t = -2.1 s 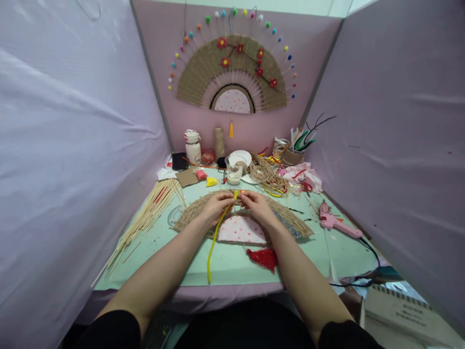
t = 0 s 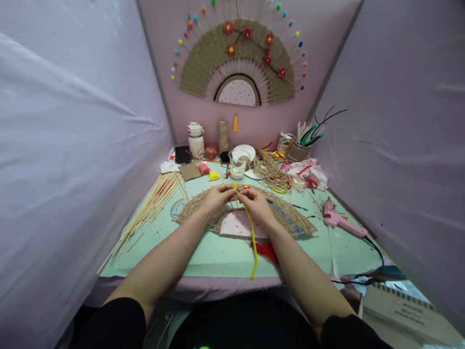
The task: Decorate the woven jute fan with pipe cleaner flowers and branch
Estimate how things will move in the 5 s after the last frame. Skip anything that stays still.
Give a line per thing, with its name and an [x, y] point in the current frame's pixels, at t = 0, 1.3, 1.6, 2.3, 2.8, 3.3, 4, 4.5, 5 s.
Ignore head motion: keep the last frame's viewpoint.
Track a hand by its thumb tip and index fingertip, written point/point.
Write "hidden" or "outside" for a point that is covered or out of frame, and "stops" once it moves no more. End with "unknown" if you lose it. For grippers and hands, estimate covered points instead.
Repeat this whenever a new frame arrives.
yellow pipe cleaner: [252, 225] [240, 226] [239, 222] [232, 222] [221, 221] [219, 223] [214, 220] [214, 222] [211, 228]
right hand: [237, 195]/[239, 198] [242, 189]/[243, 189] [243, 187]/[244, 189] [244, 186]/[243, 188] [245, 191]/[239, 189] [245, 192]/[241, 194] [242, 196]/[241, 197] [242, 195]/[242, 197] [244, 193]/[245, 196]

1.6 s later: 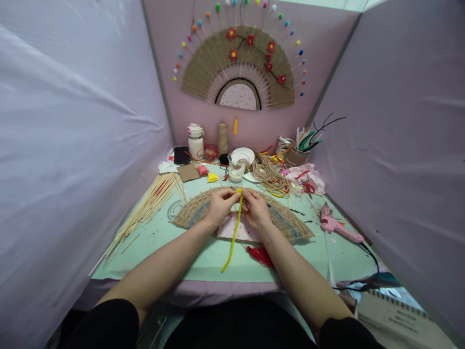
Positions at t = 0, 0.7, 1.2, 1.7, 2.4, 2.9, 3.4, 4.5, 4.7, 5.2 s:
yellow pipe cleaner: [237, 225] [230, 225] [219, 224] [216, 226] [212, 223] [212, 224] [209, 231] [240, 199] [220, 220] [219, 223]
right hand: [242, 190]/[243, 192] [242, 189]/[242, 191] [243, 194]/[238, 192] [243, 195]/[239, 197] [241, 199]/[240, 200] [240, 198]/[241, 200] [242, 196]/[243, 199] [240, 197]/[244, 202] [243, 194]/[239, 188] [242, 195]/[242, 197]

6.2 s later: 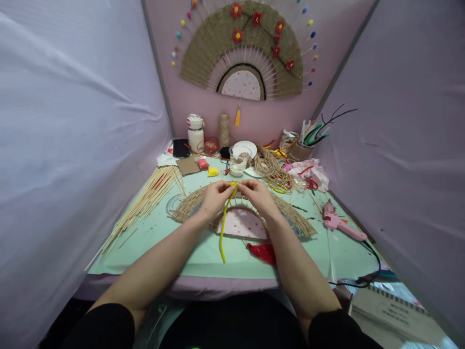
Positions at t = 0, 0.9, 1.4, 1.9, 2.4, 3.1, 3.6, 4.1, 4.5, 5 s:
yellow pipe cleaner: [225, 215] [234, 214] [243, 218] [257, 215] [253, 210] [224, 205] [221, 207] [234, 187] [235, 188] [230, 200]
left hand: [237, 187]/[236, 189] [235, 183]/[235, 184] [236, 185]/[233, 188] [235, 187]/[233, 187] [233, 183]/[230, 181] [234, 184]/[231, 185] [236, 185]/[232, 186] [237, 189]/[236, 187] [240, 191]/[237, 190] [239, 194]/[237, 196]

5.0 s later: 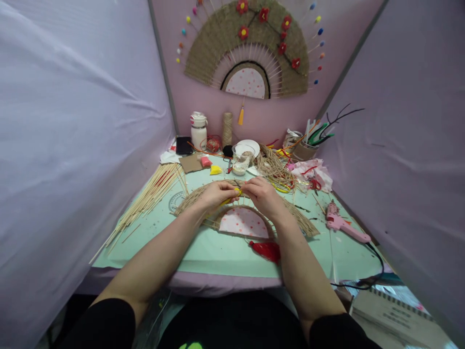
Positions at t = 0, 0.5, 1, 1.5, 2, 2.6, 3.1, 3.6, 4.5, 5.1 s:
yellow pipe cleaner: [232, 198] [238, 189] [240, 187] [236, 184] [237, 185] [236, 185] [234, 190] [256, 205] [245, 209] [251, 213]
left hand: [242, 192]/[239, 194] [243, 191]/[240, 193] [241, 189]/[244, 191] [238, 185]/[237, 186] [241, 187]/[238, 186] [237, 189]/[237, 188] [239, 169]/[236, 167] [242, 183]/[238, 178] [242, 182]/[238, 181] [245, 187]/[242, 185]
right hand: [243, 190]/[238, 192] [243, 191]/[241, 196] [245, 189]/[249, 194] [241, 181]/[242, 186] [242, 185]/[243, 186] [239, 186]/[242, 188] [234, 182]/[231, 186] [240, 187]/[243, 193] [244, 182]/[244, 182] [244, 187]/[245, 187]

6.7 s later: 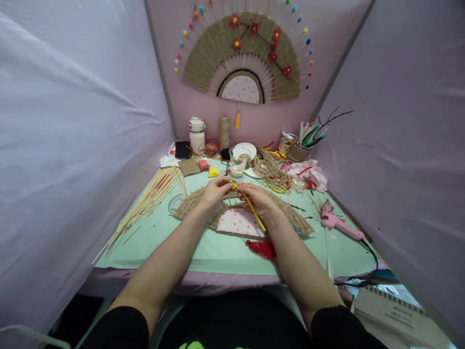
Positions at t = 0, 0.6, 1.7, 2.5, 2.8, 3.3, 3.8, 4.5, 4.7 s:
yellow pipe cleaner: [249, 203] [242, 202] [230, 193] [234, 184] [233, 185] [230, 188] [231, 191] [231, 197] [232, 199]
left hand: [236, 183]/[235, 181] [238, 184]/[237, 183] [237, 181]/[235, 181] [235, 186]/[237, 183] [235, 186]/[237, 184] [234, 190]/[233, 189] [237, 194]/[234, 193] [236, 199]/[234, 198] [236, 200]/[234, 201]
right hand: [236, 187]/[238, 190] [238, 183]/[238, 183] [237, 183]/[236, 181] [238, 185]/[235, 186] [238, 185]/[235, 185] [236, 189]/[230, 188] [236, 195]/[234, 196] [238, 199]/[233, 199] [237, 199]/[237, 199]

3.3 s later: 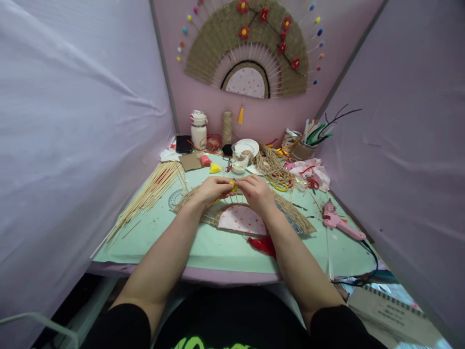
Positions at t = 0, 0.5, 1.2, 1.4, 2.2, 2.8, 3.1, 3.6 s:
yellow pipe cleaner: [232, 185] [233, 188] [234, 194] [234, 196] [235, 188] [235, 185] [238, 184] [233, 179]
left hand: [237, 187]/[236, 186] [239, 191]/[236, 190] [238, 196]/[237, 195] [239, 198]/[237, 198] [242, 191]/[235, 190] [236, 189]/[237, 189] [235, 187]/[240, 187] [238, 182]/[235, 181]
right hand: [238, 186]/[233, 185] [239, 193]/[236, 193] [241, 196]/[236, 196] [240, 197]/[239, 196] [240, 191]/[242, 193] [238, 186]/[241, 190] [236, 185]/[241, 185] [237, 181]/[236, 181]

